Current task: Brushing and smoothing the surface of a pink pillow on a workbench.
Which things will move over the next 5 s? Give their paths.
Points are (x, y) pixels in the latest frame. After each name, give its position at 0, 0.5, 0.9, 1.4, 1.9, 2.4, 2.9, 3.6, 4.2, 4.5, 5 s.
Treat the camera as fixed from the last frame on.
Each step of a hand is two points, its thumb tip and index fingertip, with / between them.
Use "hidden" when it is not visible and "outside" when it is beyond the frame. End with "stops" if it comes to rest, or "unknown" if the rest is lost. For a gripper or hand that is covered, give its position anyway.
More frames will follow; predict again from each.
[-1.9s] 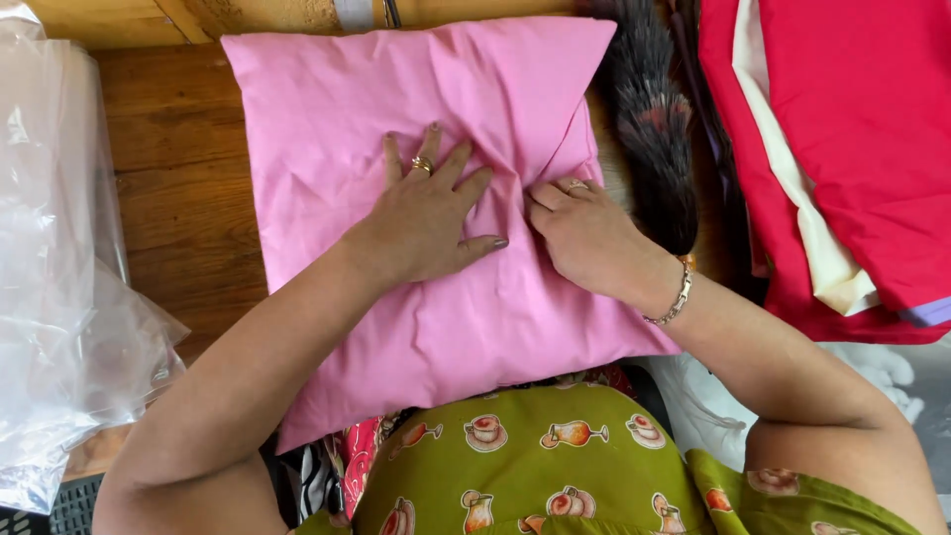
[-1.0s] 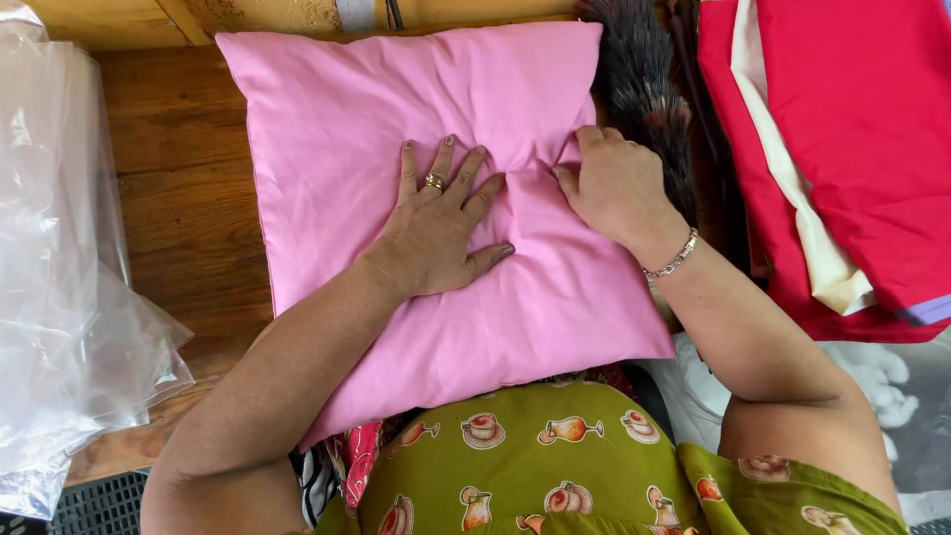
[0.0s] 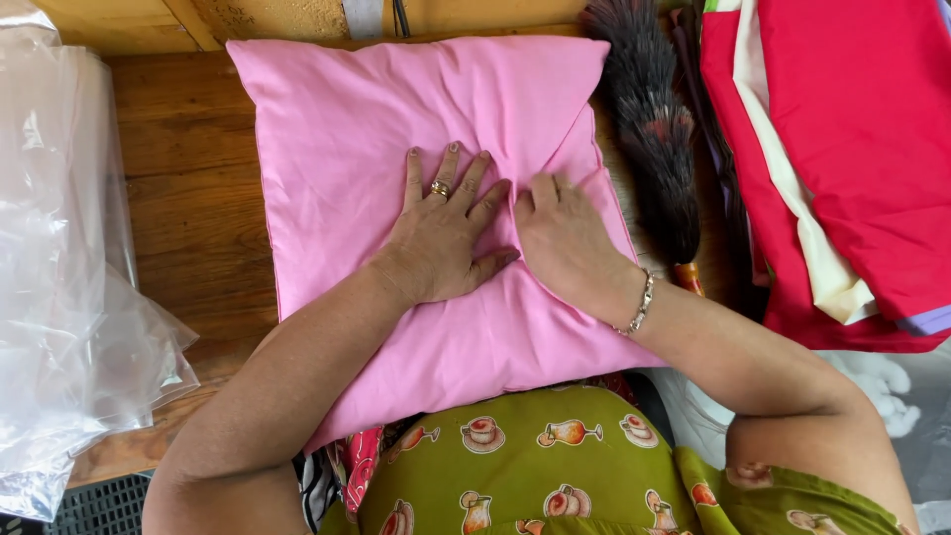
pink pillow: (449, 226) (448, 226) (447, 223) (458, 215) (463, 209) (471, 220) (479, 230) (474, 221) (480, 222) stops
left hand: (516, 258)/(505, 185) (518, 252)/(498, 172) (519, 256)/(462, 151) (432, 192)/(417, 130) (445, 184)/(426, 119) (482, 204)/(452, 126) (469, 200)/(437, 125) (423, 158)/(389, 117) (441, 164)/(401, 107) (434, 157)/(403, 106) (435, 163)/(404, 100)
right hand: (524, 225)/(527, 210) (531, 203)/(531, 160) (504, 180)/(498, 137) (458, 324)/(437, 287) (509, 273)/(522, 225) (527, 323)/(546, 280) (523, 224)/(508, 202) (446, 187)/(439, 150) (459, 135)/(430, 93) (457, 171)/(447, 121) (485, 257)/(455, 200)

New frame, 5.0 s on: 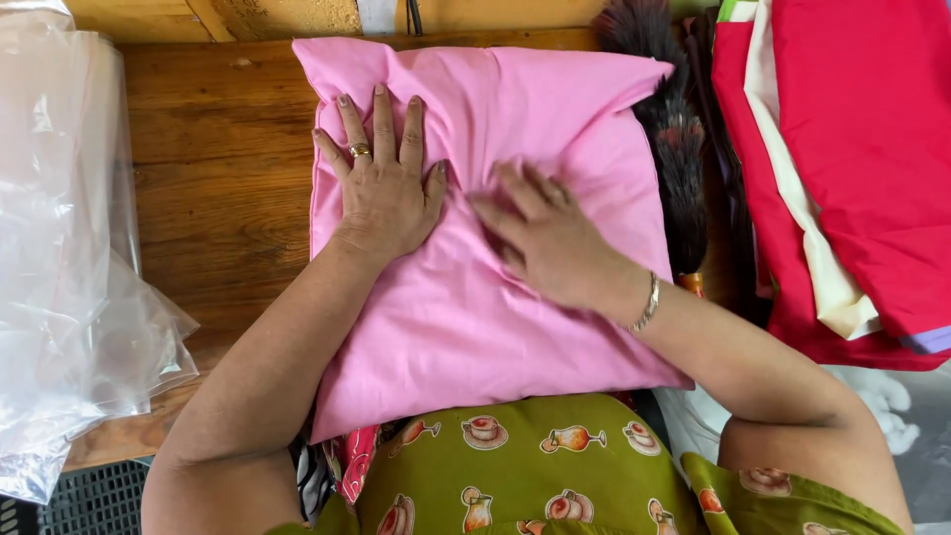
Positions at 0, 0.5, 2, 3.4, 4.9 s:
pink pillow: (490, 229) (494, 213) (439, 216) (467, 232) (485, 236)
left hand: (444, 163)/(416, 98) (485, 257)/(449, 236) (446, 210)/(414, 135) (424, 177)/(407, 139) (433, 185)/(415, 139)
right hand: (490, 258)/(462, 200) (540, 329)/(547, 283) (518, 197)/(521, 141) (466, 184)/(464, 173) (532, 170)/(554, 118)

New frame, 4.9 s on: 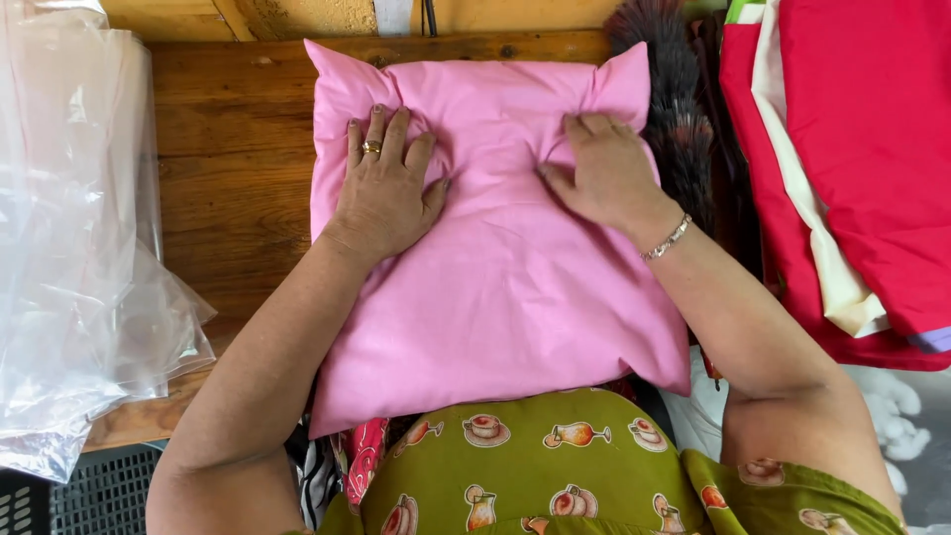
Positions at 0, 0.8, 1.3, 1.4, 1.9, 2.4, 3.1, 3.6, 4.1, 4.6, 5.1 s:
pink pillow: (493, 232) (527, 167) (532, 169) (535, 158) (527, 168) (493, 212) (494, 195) stops
black feather duster with orange handle: (684, 160) (684, 160) (684, 160) (684, 160) (684, 160) (685, 150) (482, 206) (465, 231) (536, 188) (556, 158) (615, 181)
left hand: (444, 181)/(427, 136) (469, 188)/(462, 141) (432, 190)/(452, 169) (445, 182)/(457, 172) (504, 266)/(472, 215) (473, 232)/(458, 158) (455, 232)/(429, 186) (465, 210)/(449, 148) (487, 216)/(453, 143) (487, 220)/(454, 149) (485, 212)/(455, 143)
right hand: (541, 168)/(563, 118) (575, 148)/(549, 103) (487, 309)/(444, 284) (474, 268)/(469, 239) (548, 316)/(526, 280) (659, 194)/(704, 150) (538, 252)/(506, 208) (527, 286)/(493, 243) (580, 269)/(557, 210) (589, 228)/(577, 163) (645, 198)/(632, 143)

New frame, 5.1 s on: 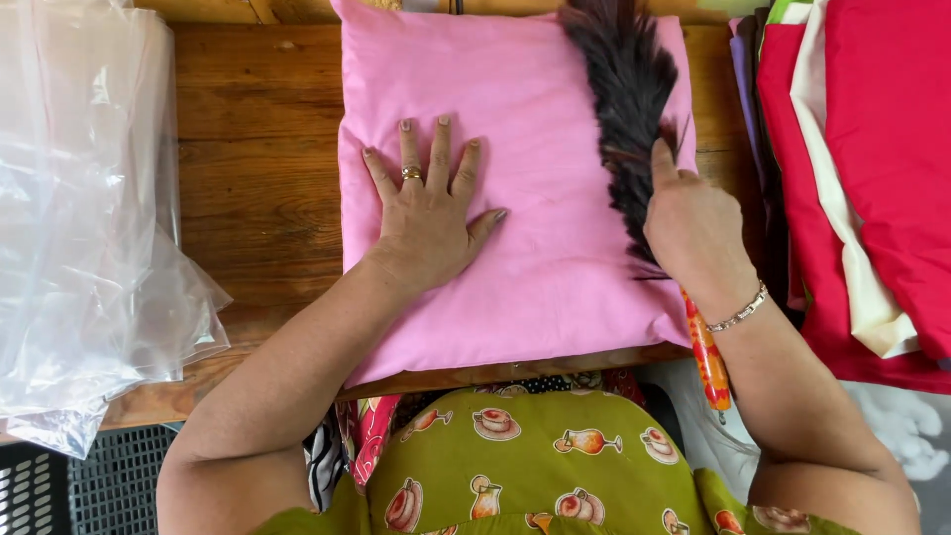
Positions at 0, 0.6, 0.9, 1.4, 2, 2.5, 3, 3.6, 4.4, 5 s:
black feather duster with orange handle: (645, 184) (682, 189) (560, 268) (473, 253) (542, 223) (559, 272) (560, 241) (555, 245) (644, 182) (615, 202)
left hand: (506, 209)/(478, 136) (506, 187)/(456, 122) (497, 186)/(431, 110) (497, 213)/(481, 153) (500, 224)/(466, 158) (507, 193)/(440, 122) (483, 173)/(404, 98) (491, 177)/(427, 109) (502, 188)/(455, 120) (490, 185)/(423, 101)
right hand: (672, 201)/(662, 143) (708, 232)/(706, 172) (613, 312)/(580, 261) (515, 259)/(475, 225) (594, 276)/(573, 221) (609, 318)/(573, 261) (608, 287)/(584, 242) (607, 292)/(575, 233) (674, 212)/(671, 153) (651, 252)/(639, 194)

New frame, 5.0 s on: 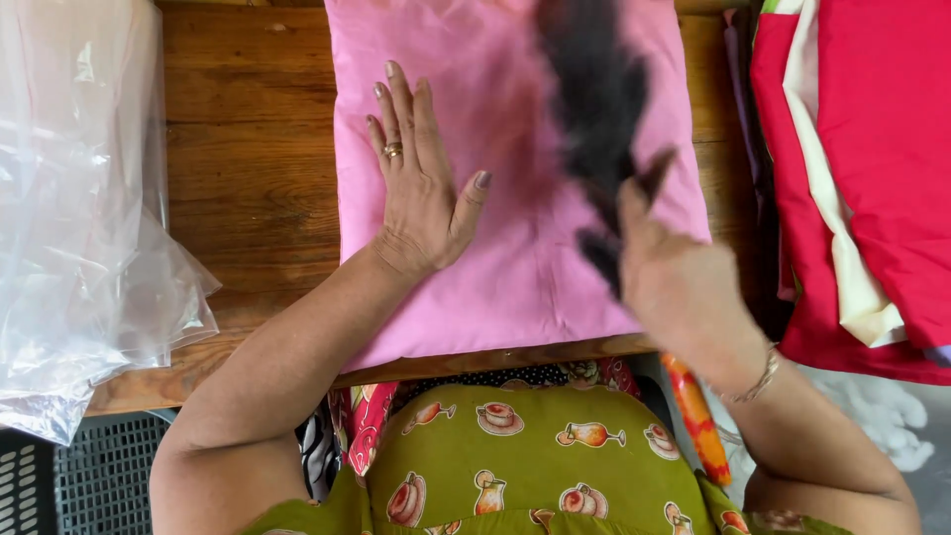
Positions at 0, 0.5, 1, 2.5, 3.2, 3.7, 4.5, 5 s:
pink pillow: (517, 171) (524, 182) (524, 170) (526, 167) (532, 173) (512, 178) (545, 195) (549, 192)
black feather duster with orange handle: (609, 187) (659, 186) (574, 228) (545, 233) (582, 200) (734, 142) (753, 148) (753, 148)
left hand: (483, 169)/(417, 83) (514, 205)/(474, 141) (531, 240)/(500, 160) (399, 90)/(369, 57) (505, 192)/(452, 98) (482, 223)/(445, 113) (518, 206)/(493, 116) (493, 184)/(448, 99)
right hand: (645, 239)/(633, 181) (663, 237)/(669, 179) (612, 268)/(600, 215) (589, 278)/(578, 219) (624, 225)/(607, 188) (715, 167)/(757, 153) (688, 143)/(712, 121) (609, 150)/(671, 93)

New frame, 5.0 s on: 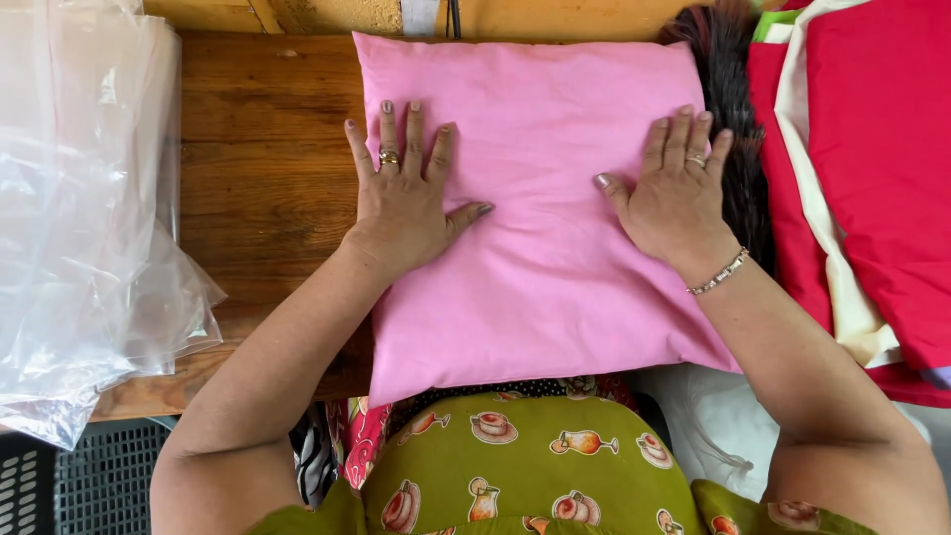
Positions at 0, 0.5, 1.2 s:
left hand: (489, 202)/(448, 121) (493, 285)/(459, 197) (512, 286)/(488, 211)
right hand: (602, 171)/(662, 118) (556, 228)/(592, 159) (632, 162)/(653, 139)

